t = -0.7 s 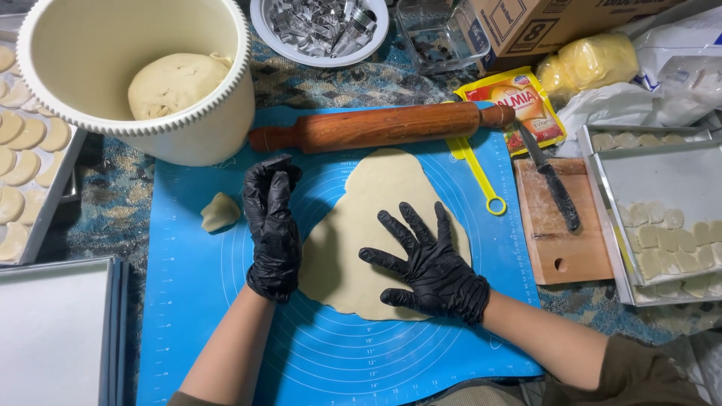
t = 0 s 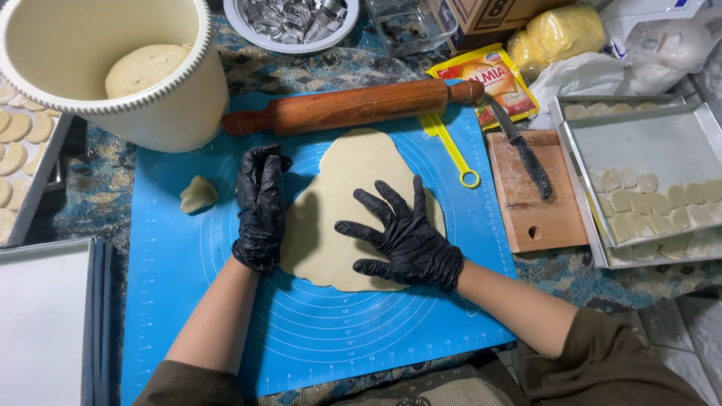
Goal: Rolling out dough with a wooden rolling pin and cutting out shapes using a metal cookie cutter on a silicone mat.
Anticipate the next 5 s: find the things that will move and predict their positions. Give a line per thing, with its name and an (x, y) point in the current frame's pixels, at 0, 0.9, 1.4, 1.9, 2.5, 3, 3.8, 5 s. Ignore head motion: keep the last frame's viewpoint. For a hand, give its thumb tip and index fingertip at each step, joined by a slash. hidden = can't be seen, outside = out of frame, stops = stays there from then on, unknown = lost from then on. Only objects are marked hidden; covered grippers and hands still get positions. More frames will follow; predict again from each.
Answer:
small square metal cookie cutter: hidden (422, 256) (425, 223) (423, 226) hidden hidden hidden hidden
left hand: (274, 151)/(280, 145) (280, 152)/(289, 146) (288, 149)/(294, 149) (288, 148)/(297, 147) (268, 151)/(277, 145) (271, 147)/(282, 148) (275, 155)/(288, 151) (276, 160)/(293, 155)
right hand: (357, 263)/(342, 222) (415, 245)/(426, 237) (429, 213)/(430, 208) (423, 213)/(422, 207) (365, 220)/(354, 171) (366, 223)/(351, 183) (377, 196)/(371, 156) (376, 216)/(365, 175)

